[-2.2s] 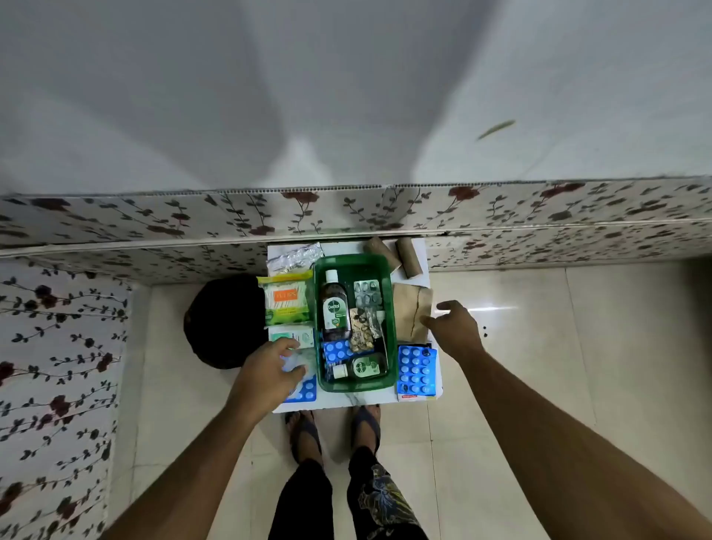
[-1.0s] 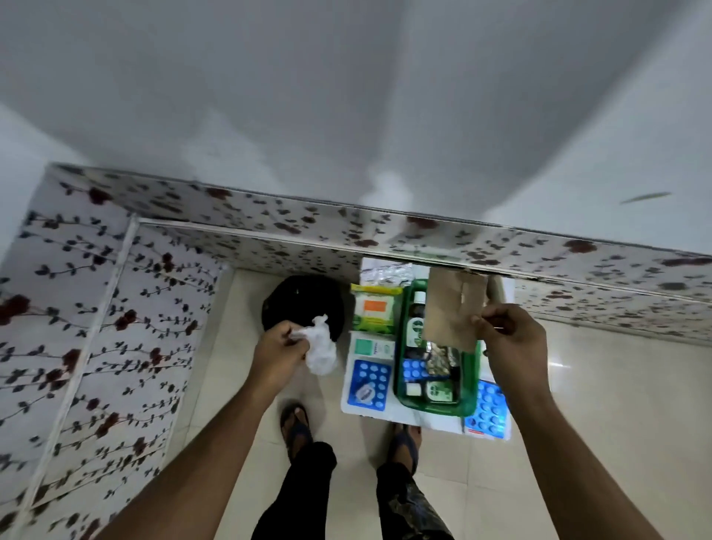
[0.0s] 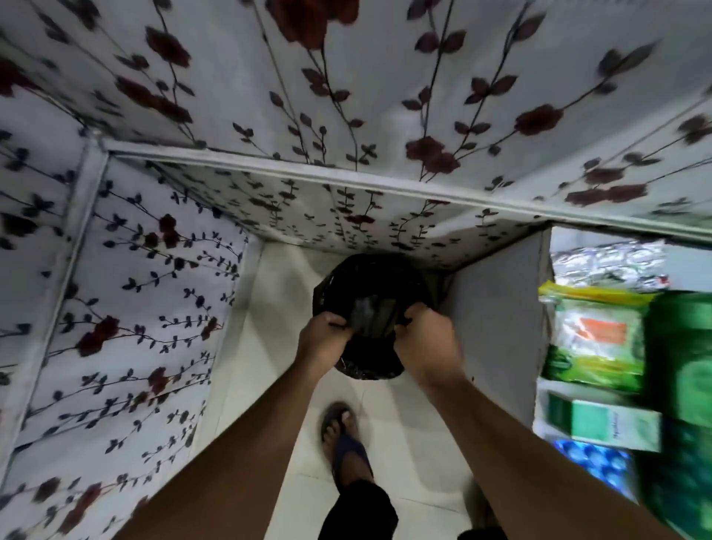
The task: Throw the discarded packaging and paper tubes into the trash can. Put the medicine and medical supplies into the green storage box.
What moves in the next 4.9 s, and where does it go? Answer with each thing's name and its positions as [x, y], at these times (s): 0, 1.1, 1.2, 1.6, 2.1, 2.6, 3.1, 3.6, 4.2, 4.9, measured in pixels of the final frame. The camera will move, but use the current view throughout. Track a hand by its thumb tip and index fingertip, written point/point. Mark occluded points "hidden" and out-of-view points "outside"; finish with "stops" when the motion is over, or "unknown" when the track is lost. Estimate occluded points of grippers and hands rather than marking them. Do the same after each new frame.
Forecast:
small white and green medicine carton: [606, 423] [606, 423] [620, 421] [693, 481] outside outside stops
left hand: [353, 329]/[348, 325] [612, 457]/[607, 394] [607, 454]/[602, 394] outside/[694, 497] outside outside [680, 356]/[689, 348] [668, 516]/[658, 484] outside outside
right hand: [405, 329]/[407, 321] outside outside outside outside outside outside outside outside outside

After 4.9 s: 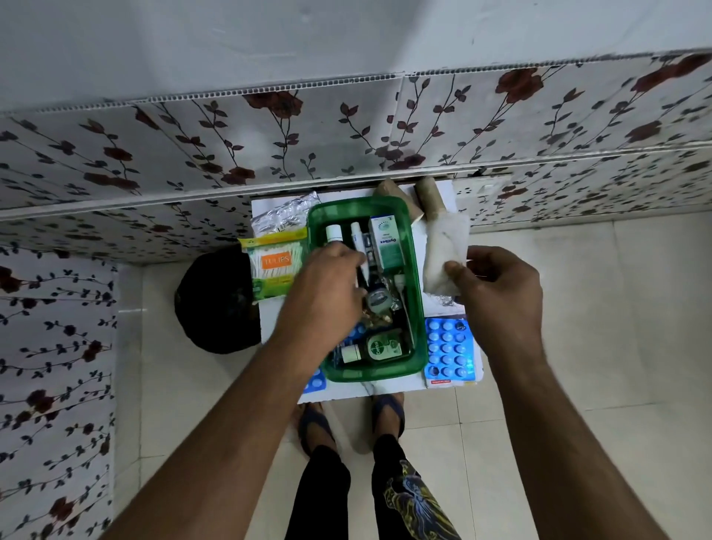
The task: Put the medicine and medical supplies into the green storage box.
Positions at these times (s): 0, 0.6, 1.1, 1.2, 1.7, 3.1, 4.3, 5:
white gauze roll: [446, 253] [330, 255] stops
blue pill blister pack: [315, 382] [315, 382] [285, 367] [291, 367] [274, 369] [376, 341] hidden hidden
blue pill blister pack: [449, 350] [449, 350] [443, 348] [445, 348] [455, 347] [397, 305] [367, 332] [367, 332]
left hand: [354, 284]/[356, 254] [268, 294]/[272, 278] [299, 374]/[278, 336] [298, 374]/[281, 339] [268, 361]/[269, 347] [300, 283]/[316, 263] [287, 308]/[265, 237] [281, 303]/[274, 250]
right hand: [441, 262]/[447, 256] [337, 253]/[345, 245] [452, 347]/[478, 325] [448, 353]/[474, 327] [468, 343]/[484, 337] [426, 297]/[426, 287] [440, 210]/[449, 194] [439, 201]/[442, 227]

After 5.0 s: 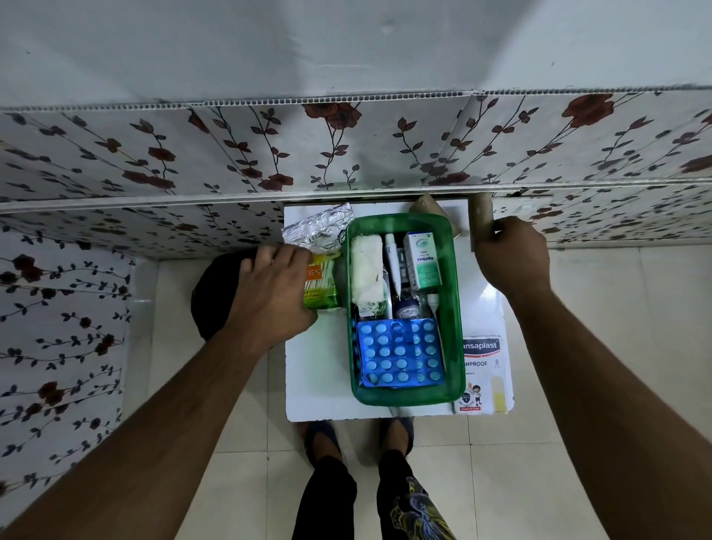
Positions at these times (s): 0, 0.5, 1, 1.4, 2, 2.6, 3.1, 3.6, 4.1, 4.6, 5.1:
yellow-green cotton swab packet: [318, 281] [314, 285] [427, 334] [426, 355] [417, 359] stops
brown bandage roll: [481, 220] [481, 236] [490, 258] [461, 273] [400, 261] [405, 265] stops
brown bandage roll: [433, 210] [433, 210] [433, 210] [433, 210] [433, 210] [432, 209] [460, 221] [455, 258] [435, 274] [452, 266] [452, 266]
silver foil pill strip: [318, 227] [318, 227] [318, 227] [318, 227] [318, 227] [328, 227] [296, 241] [379, 264] [381, 273] [399, 272] [400, 279]
left hand: [311, 316]/[307, 261] [307, 326]/[298, 261] [427, 377]/[416, 299] [416, 374]/[413, 322] [321, 290]/[326, 274] [325, 256]/[310, 218] [283, 239]/[280, 234] [366, 266]/[355, 214] [371, 297]/[368, 242] [416, 282]/[419, 259] [516, 316]/[523, 307]
right hand: [483, 222]/[483, 248] [487, 243]/[483, 252] [494, 281]/[497, 264] [457, 294]/[461, 281] [411, 271]/[411, 260] [438, 209]/[453, 209] [465, 211]/[469, 237] [465, 256]/[466, 264] [440, 247]/[457, 262] [521, 303]/[526, 311] [498, 372]/[512, 369]

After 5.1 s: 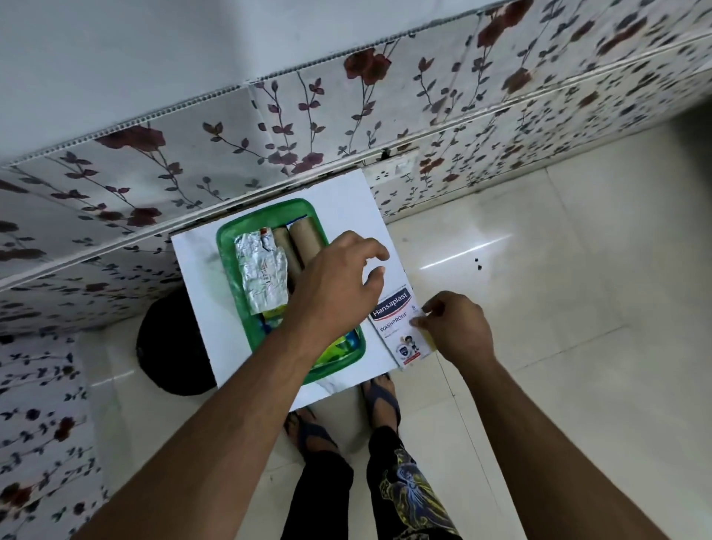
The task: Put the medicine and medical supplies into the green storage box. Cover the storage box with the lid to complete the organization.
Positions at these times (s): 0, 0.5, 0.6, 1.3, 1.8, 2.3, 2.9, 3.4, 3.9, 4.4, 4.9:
Hansaplast plaster packet: [402, 326] [427, 276] [404, 267] [312, 282] [260, 331] [268, 331] [268, 331] [268, 331] hidden hidden hidden
Hansaplast plaster packet: hidden [392, 283] [368, 270] [246, 262] [236, 264] [236, 264] [236, 264] [236, 264] hidden hidden hidden
green lid with yellow label: hidden hidden hidden hidden hidden hidden [249, 289] [193, 324] [250, 296] [264, 298] [277, 294]
green storage box: [290, 292] [290, 292] [290, 292] [290, 292] [290, 292] [290, 292] [302, 286] [315, 281] [273, 296] stops
left hand: [381, 267]/[388, 256] [382, 251]/[377, 221] [368, 252]/[365, 222] [239, 253]/[217, 221] [208, 273]/[213, 247] [213, 303]/[218, 282] [260, 307]/[261, 307] [175, 312]/[174, 331] [307, 278]/[271, 264] [223, 279]/[214, 263] [213, 219]/[216, 216]
right hand: [412, 321]/[424, 314] [441, 280]/[443, 281] [425, 270]/[425, 271] [351, 278]/[361, 278] [304, 320]/[301, 300] [328, 288]/[338, 266] [364, 277]/[369, 293] [373, 281]/[378, 296] [353, 280]/[340, 289] [297, 283]/[315, 258] [305, 218]/[309, 214]

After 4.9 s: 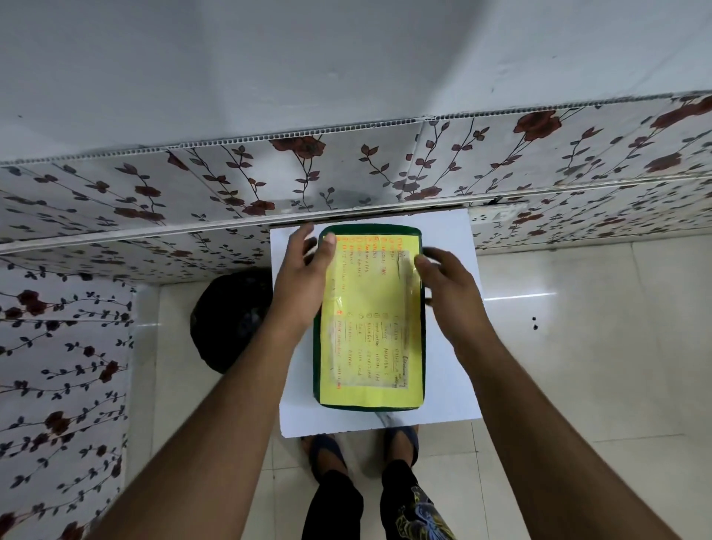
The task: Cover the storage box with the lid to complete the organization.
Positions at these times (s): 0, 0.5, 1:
left hand: [335, 232]/[331, 227] [335, 219]/[339, 249] [351, 337]/[332, 301]
right hand: [418, 251]/[416, 245] [412, 220]/[396, 239] [401, 332]/[413, 301]

